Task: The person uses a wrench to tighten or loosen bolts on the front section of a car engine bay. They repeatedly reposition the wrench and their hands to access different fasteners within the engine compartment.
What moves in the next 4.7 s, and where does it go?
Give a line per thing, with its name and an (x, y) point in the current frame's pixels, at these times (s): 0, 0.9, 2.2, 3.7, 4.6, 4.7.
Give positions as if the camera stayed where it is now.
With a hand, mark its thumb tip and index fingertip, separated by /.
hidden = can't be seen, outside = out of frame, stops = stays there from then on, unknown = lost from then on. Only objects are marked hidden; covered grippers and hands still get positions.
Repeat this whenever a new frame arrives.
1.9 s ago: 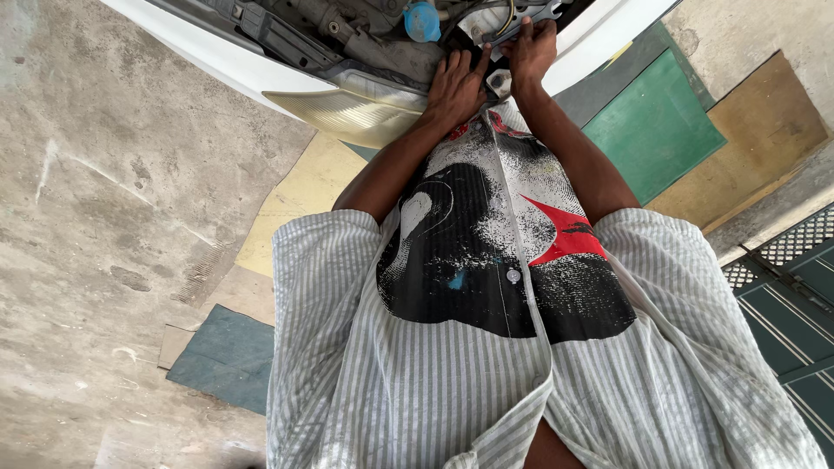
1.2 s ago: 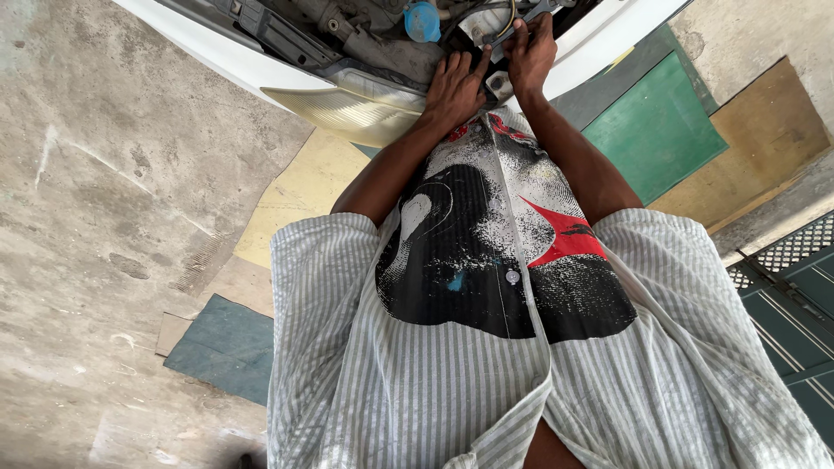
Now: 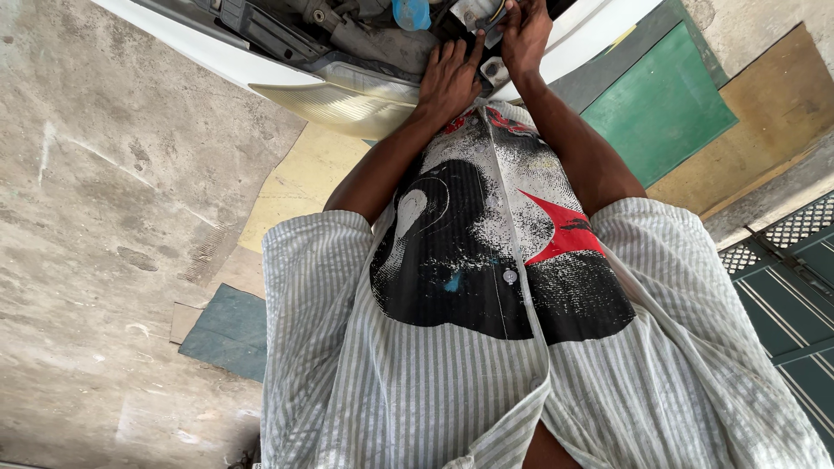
grey steel combination wrench: (502, 16) (498, 12) hidden (569, 103) (518, 92) (513, 88)
left hand: (476, 81)/(478, 29) (472, 81)/(475, 29) (463, 61)/(459, 17) (487, 42)/(488, 40) (516, 89)/(517, 88) (512, 83)/(512, 85)

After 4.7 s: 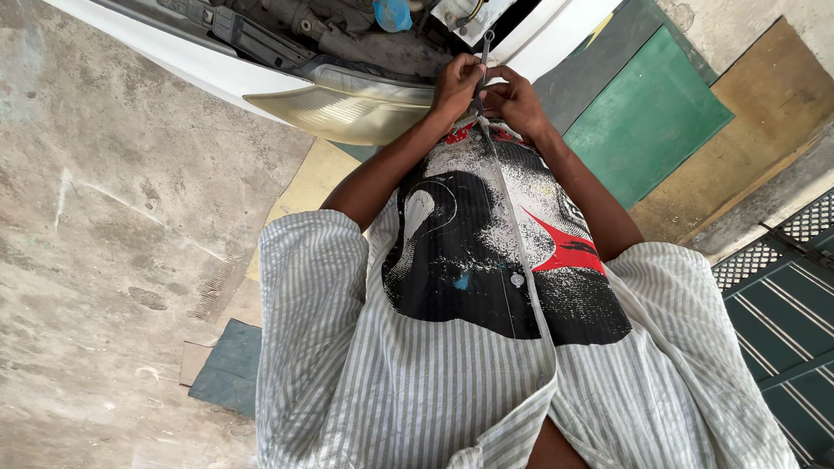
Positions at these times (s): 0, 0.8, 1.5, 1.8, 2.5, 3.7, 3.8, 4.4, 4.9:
grey steel combination wrench: (483, 69) (582, 79) (626, 0) (550, 6) outside outside outside outside outside
left hand: (483, 65)/(484, 67) (486, 6)/outside (437, 2)/outside outside outside outside outside outside outside
right hand: (483, 95)/(482, 80) (560, 77)/(556, 86) (599, 14)/(597, 17) (538, 30)/(539, 26) (556, 11)/(559, 6) outside outside outside outside

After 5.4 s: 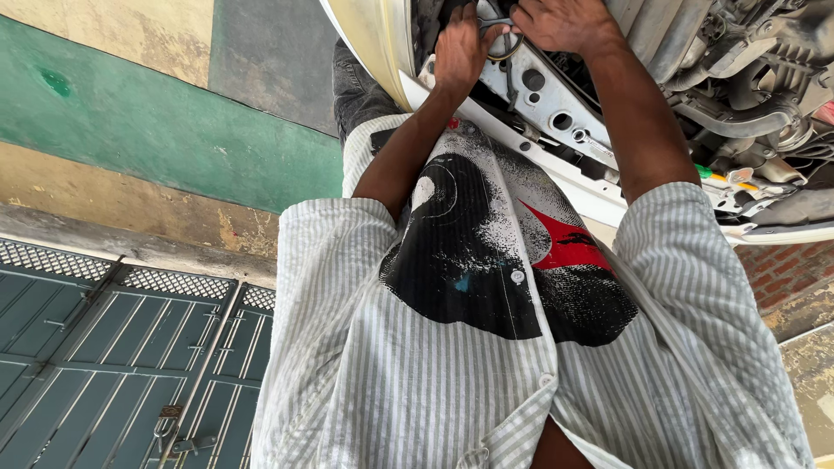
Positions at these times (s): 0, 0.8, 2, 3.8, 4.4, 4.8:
grey steel combination wrench: (503, 22) (518, 18) (512, 20) (467, 23) (380, 21) (375, 40)
left hand: (510, 28)/(476, 5) (514, 24)/(499, 5) (509, 21)/(490, 10) (466, 36)/(462, 18) (385, 34)/(382, 45) (365, 54)/(361, 56)
right hand: (516, 32)/(532, 14) (532, 12)/(521, 25) (530, 8)/(524, 30) (491, 3)/(491, 3) (464, 18)/(461, 15) (442, 22)/(450, 18)

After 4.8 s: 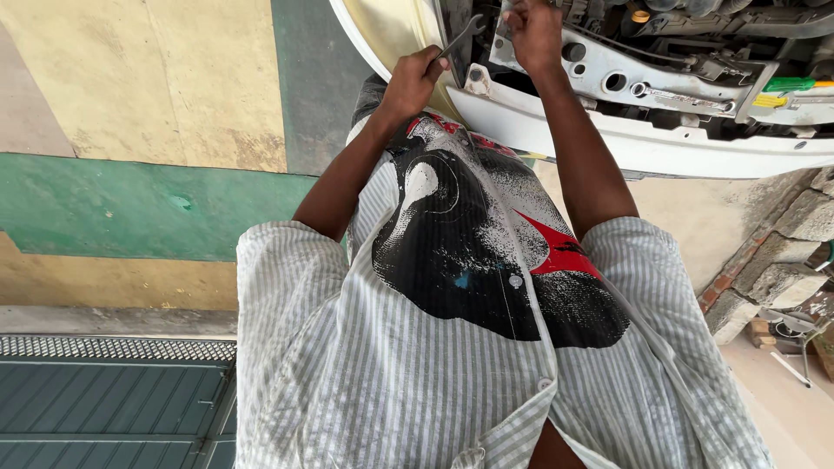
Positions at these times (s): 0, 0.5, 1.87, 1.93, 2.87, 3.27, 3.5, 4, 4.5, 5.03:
grey steel combination wrench: (451, 47) (467, 59) outside outside (454, 45) (481, 40) (497, 5) outside (460, 31) (445, 23)
left hand: (445, 61)/(441, 66) (469, 40)/(467, 25) (452, 54)/(467, 6) (455, 52)/(466, 2) (443, 37)/(470, 4) (450, 26)/(459, 13) (449, 23)/(464, 1) (441, 51)/(454, 0) (424, 18)/outside (417, 10)/outside
right hand: (507, 11)/(514, 5) (465, 73)/(458, 74) unknown

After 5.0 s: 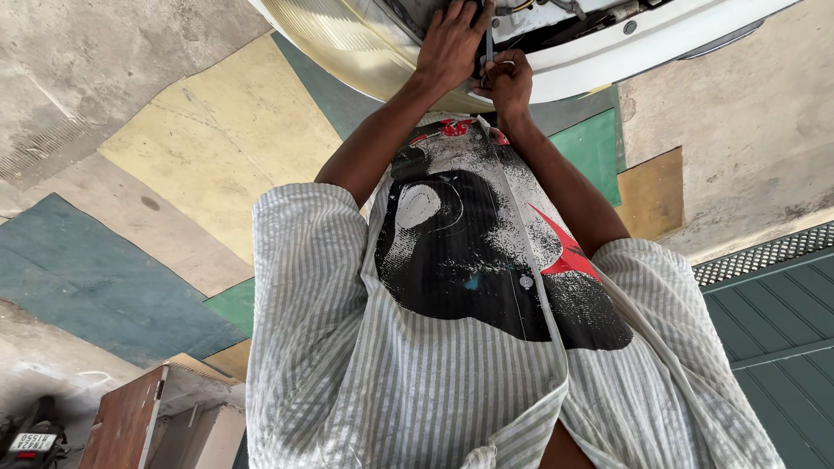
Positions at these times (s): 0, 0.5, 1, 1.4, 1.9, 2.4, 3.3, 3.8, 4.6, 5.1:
grey steel combination wrench: (489, 47) (485, 55) (484, 56) (488, 58) (495, 43) (504, 25) (449, 92) stops
left hand: (459, 49)/(485, 3) (471, 58)/(490, 8) (463, 59)/(487, 13) (461, 45)/(480, 12) (467, 57)/(484, 30) (479, 77)/(477, 59) (453, 86)/(457, 90) stops
right hand: (490, 63)/(494, 60) (482, 70)/(483, 58) (482, 70)/(477, 77) (488, 73)/(497, 73) (549, 26)/(558, 24) outside/(551, 0) (500, 36)/(493, 27) (492, 38)/(481, 30) (499, 44)/(506, 24) (533, 23)/(510, 12)

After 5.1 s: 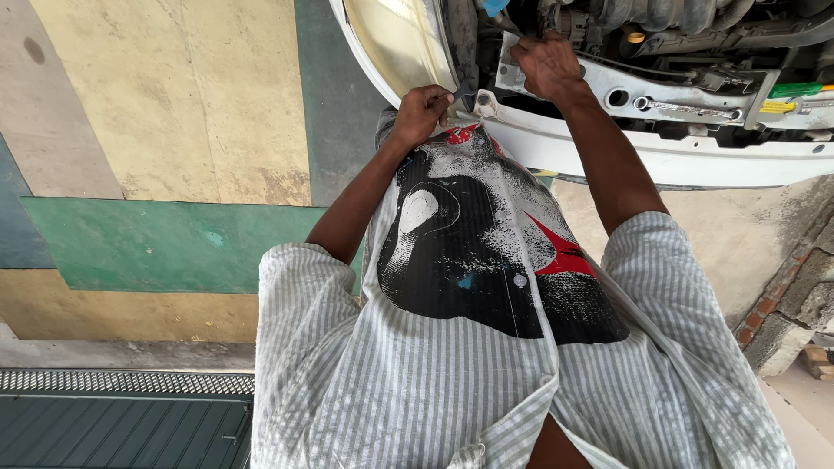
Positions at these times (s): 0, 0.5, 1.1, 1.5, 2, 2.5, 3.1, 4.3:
grey steel combination wrench: (447, 99) (442, 96) (444, 98) (444, 99) (443, 97) (444, 94) (440, 80) (429, 64)
left hand: (451, 99)/(452, 103) (449, 96)/(450, 101) (450, 99)/(451, 103) (449, 100)/(450, 104) (446, 97)/(445, 103) (447, 92)/(446, 94) (439, 82)/(442, 86) (429, 63)/(429, 68)
right hand: (535, 72)/(519, 54) (501, 59)/(510, 58) (504, 70)/(499, 64) (499, 66)/(498, 63) (499, 61)/(499, 49) (506, 43)/(511, 30) (484, 32)/(488, 31) (470, 40)/(471, 43)

